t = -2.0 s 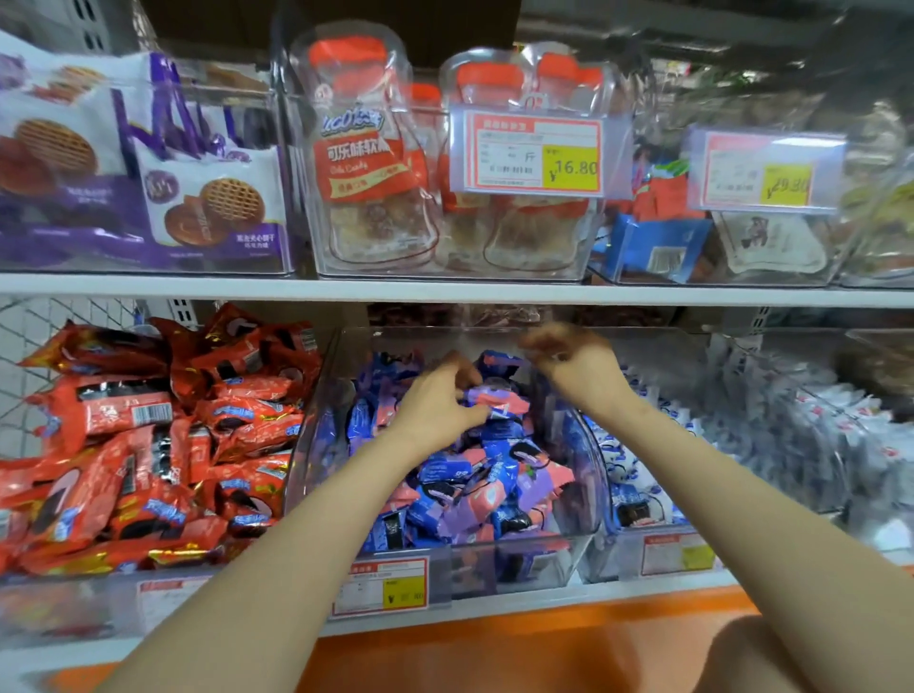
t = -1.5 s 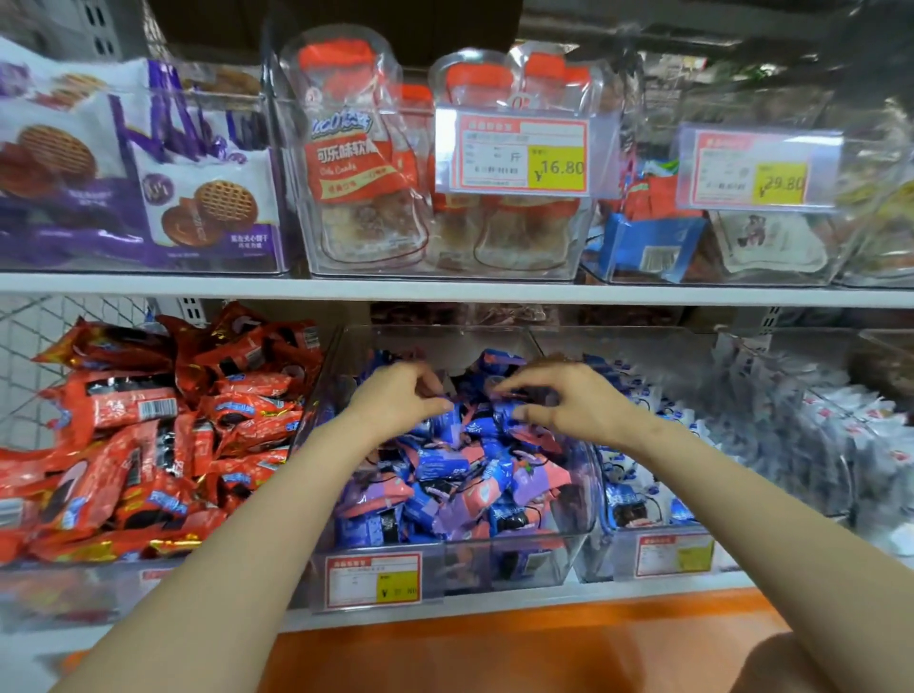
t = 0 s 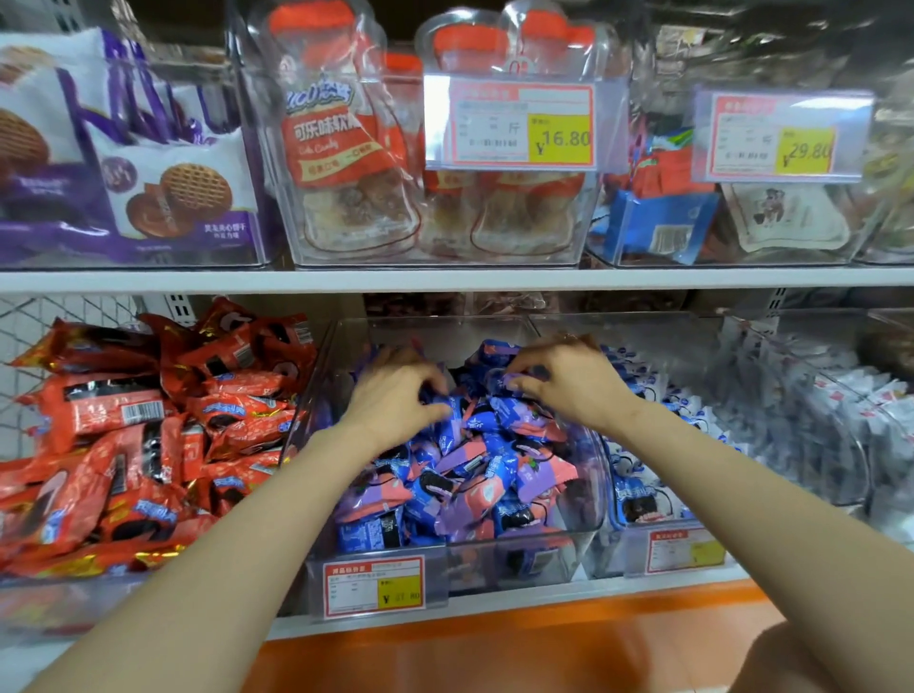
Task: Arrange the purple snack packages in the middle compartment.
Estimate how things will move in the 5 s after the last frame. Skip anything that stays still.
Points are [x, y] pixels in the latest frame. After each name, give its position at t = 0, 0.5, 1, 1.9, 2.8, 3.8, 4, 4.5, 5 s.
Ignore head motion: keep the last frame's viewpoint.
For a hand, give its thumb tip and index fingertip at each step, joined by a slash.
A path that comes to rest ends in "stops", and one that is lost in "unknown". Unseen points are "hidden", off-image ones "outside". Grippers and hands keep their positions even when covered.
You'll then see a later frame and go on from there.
blue and pink snack packet with barcode: [460, 457] [462, 448] [495, 362] [403, 386] hidden hidden hidden hidden hidden
purple and blue snack packet: [473, 503] [473, 503] [473, 503] [473, 503] [528, 397] [530, 372] [538, 372] [520, 397] [520, 397]
pink and blue snack packet: hidden hidden hidden hidden hidden [430, 430] [474, 428] [520, 435] [534, 434]
blue and pink snack packet: hidden hidden hidden hidden hidden hidden hidden [408, 451] [427, 392]
left hand: [451, 404]/[444, 383] [450, 410]/[457, 415] [467, 334]/[474, 332] [402, 391]/[404, 366] [518, 413]/[509, 393] [443, 447]/[435, 403] [490, 444]/[466, 405] [405, 452]/[399, 426] [437, 387]/[401, 366]
right hand: [505, 375]/[505, 366] [530, 361]/[521, 350] [489, 382]/[487, 349] [520, 357]/[510, 340] [545, 381]/[531, 363] [553, 392]/[533, 362] [560, 390]/[543, 361] [536, 440]/[535, 423] [562, 372]/[556, 378]

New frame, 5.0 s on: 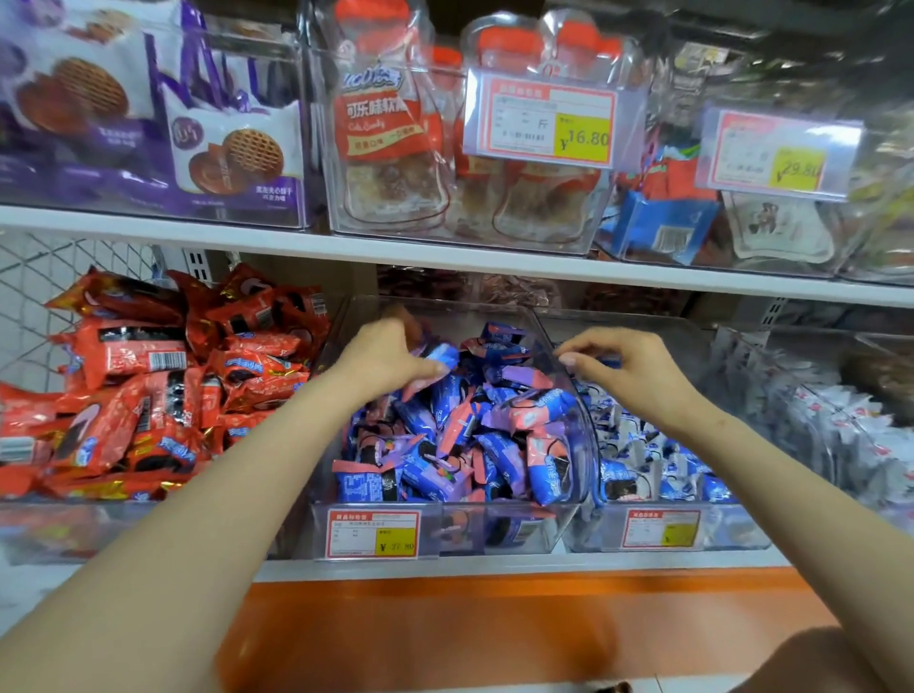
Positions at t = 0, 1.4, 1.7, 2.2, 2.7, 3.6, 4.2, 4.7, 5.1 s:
blue and pink snack packet: hidden [376, 381] [398, 358] [412, 336] hidden hidden hidden hidden hidden
left hand: [443, 363]/[410, 341] [331, 329]/[335, 327] [345, 327]/[348, 328] [420, 346]/[414, 321] [429, 367]/[430, 329] [531, 379]/[523, 335] [490, 369]/[503, 343] [358, 339]/[361, 319] [326, 334]/[329, 317]
right hand: [560, 358]/[555, 362] [399, 373]/[363, 360] [419, 350]/[412, 333] [548, 342]/[525, 322] [548, 337]/[528, 323] [552, 351]/[548, 332] [539, 378]/[538, 342] [519, 340]/[518, 318] [366, 358]/[386, 345]

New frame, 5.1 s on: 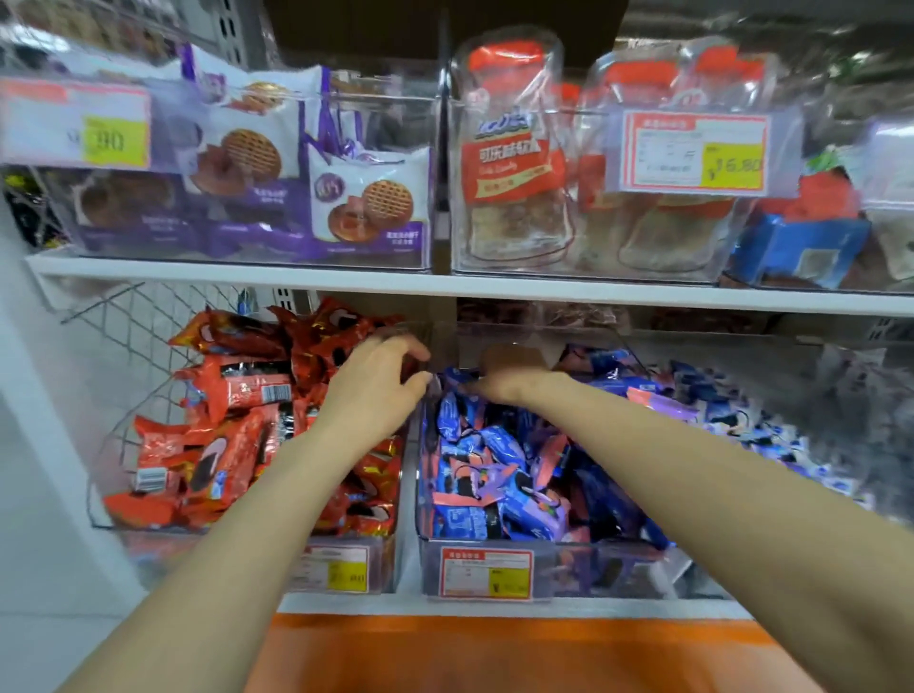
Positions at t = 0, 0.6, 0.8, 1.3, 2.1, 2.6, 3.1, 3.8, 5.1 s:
purple cookie snack packet: hidden [485, 371] [477, 375] [385, 359] [423, 359] [405, 364] [405, 364] [501, 381] hidden
blue and purple snack packet: hidden [607, 499] [607, 499] [607, 499] [590, 488] hidden hidden hidden hidden
purple and pink snack packet: hidden hidden hidden hidden hidden hidden hidden [587, 465] [582, 483]
left hand: [426, 365]/[426, 348] [479, 383]/[448, 347] [480, 382]/[460, 368] [388, 337]/[359, 324] [425, 329]/[394, 318] [398, 332]/[381, 336] [397, 328]/[382, 327] [503, 372]/[475, 355] [500, 445]/[497, 419]
right hand: [455, 386]/[471, 372] [507, 383]/[510, 366] [503, 392]/[497, 376] [459, 391]/[459, 382] [599, 470]/[578, 462] [482, 375]/[473, 369] [455, 426]/[464, 408] [599, 464]/[598, 458] [579, 419]/[569, 418]

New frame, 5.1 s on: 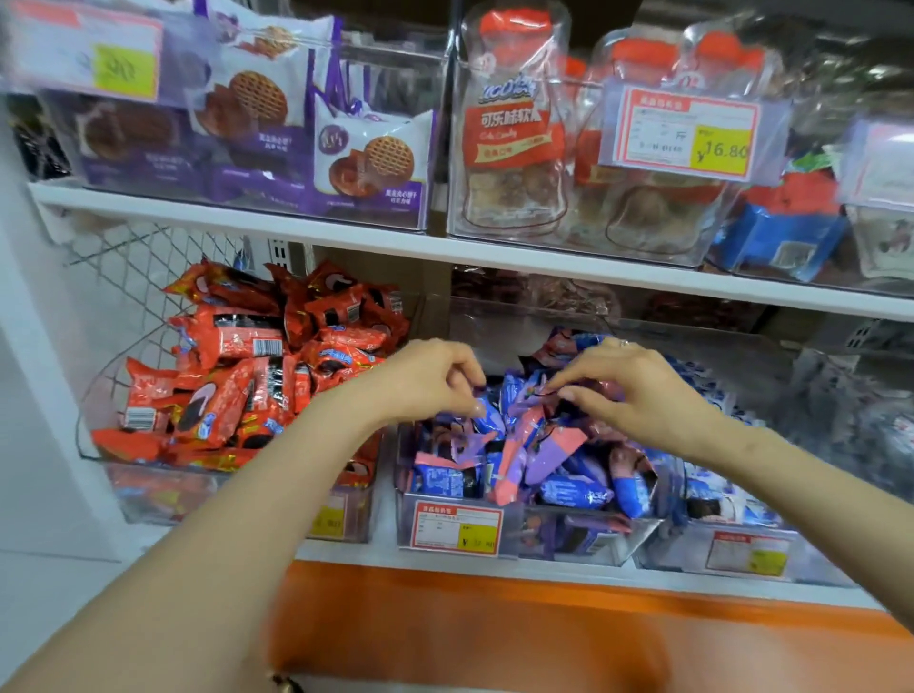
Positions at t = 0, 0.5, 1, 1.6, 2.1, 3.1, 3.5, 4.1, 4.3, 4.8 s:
purple cookie snack packet: hidden hidden [456, 340] [487, 353] [509, 398] hidden hidden hidden hidden hidden
left hand: [478, 412]/[477, 388] [406, 347]/[408, 331] [404, 323]/[404, 325] [472, 362]/[477, 327] [501, 383]/[504, 360] unknown
right hand: [554, 390]/[546, 391] [443, 393]/[454, 372] [454, 344]/[453, 318] [533, 365]/[530, 342] [519, 372]/[525, 369] [640, 360]/[624, 359] [628, 370]/[620, 368] [652, 364]/[633, 353] [647, 375]/[635, 374] [650, 376]/[638, 375]

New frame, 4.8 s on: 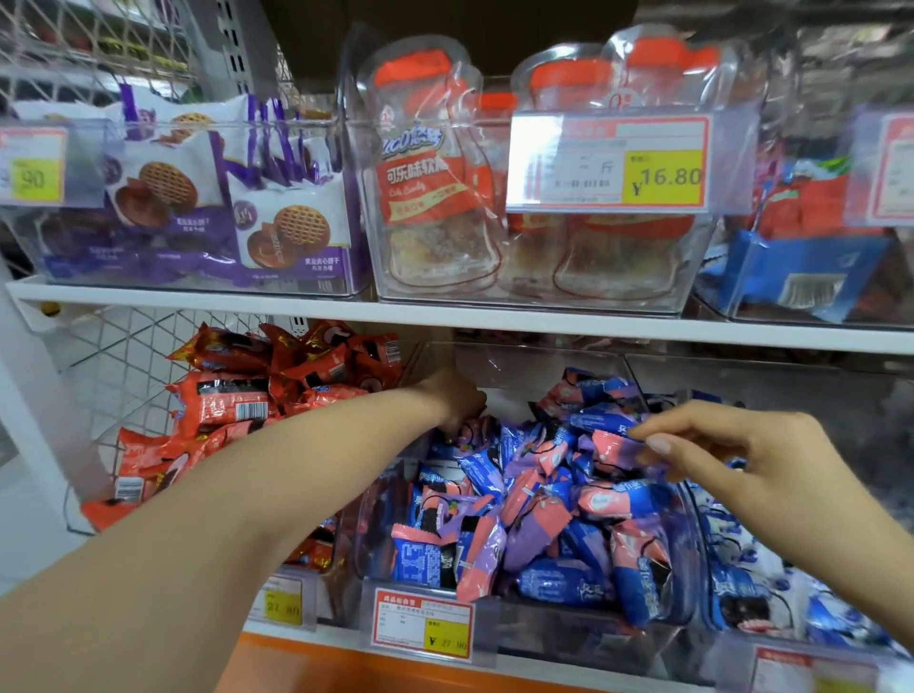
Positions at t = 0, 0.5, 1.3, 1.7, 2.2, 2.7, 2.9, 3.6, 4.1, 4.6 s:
purple cookie snack packet: hidden hidden [458, 422] [452, 366] [446, 431] [442, 433] [442, 439] hidden hidden hidden
blue and pink cookie snack packet: hidden hidden hidden hidden hidden hidden hidden [465, 418] [384, 377] [374, 371]
left hand: [456, 438]/[475, 403] [484, 459]/[475, 457] [444, 428]/[442, 368] [381, 389]/[375, 358] [365, 370]/[365, 359] [369, 377]/[372, 370] [377, 383]/[377, 377] [415, 395]/[401, 373] [375, 364]/[359, 349] [365, 357]/[355, 351]
right hand: [643, 444]/[623, 446] [638, 442]/[623, 443] [519, 419]/[504, 392] [450, 383]/[454, 353] [453, 443]/[461, 420] [447, 455]/[452, 424] [447, 452]/[447, 424] [455, 397]/[456, 386] [455, 432]/[465, 428] [454, 479]/[461, 462]

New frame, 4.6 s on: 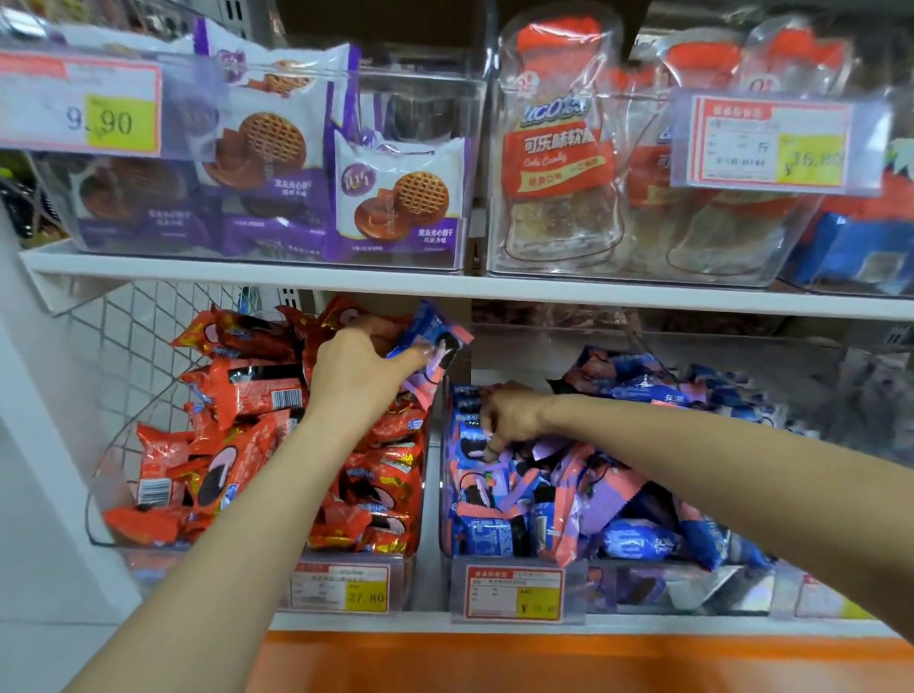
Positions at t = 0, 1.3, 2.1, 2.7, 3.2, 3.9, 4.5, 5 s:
blue and pink cookie snack packet: [431, 351] [439, 352] [438, 353] [434, 356] [447, 358] [453, 356] [486, 354] [509, 394]
blue and pink cookie snack packet: [481, 481] [494, 458] [471, 453] stops
left hand: [425, 337]/[406, 332] [434, 337]/[406, 323] [433, 340]/[405, 327] [430, 343]/[402, 327] [441, 347]/[414, 325] [448, 347]/[422, 325] [482, 345]/[457, 323] [511, 392]/[507, 361]
right hand: [487, 458]/[493, 441] [489, 455]/[500, 435] [485, 469]/[484, 440] [488, 476]/[486, 450] [486, 456]/[489, 444] [476, 496]/[496, 455] [572, 555]/[514, 524] [564, 413]/[544, 351]

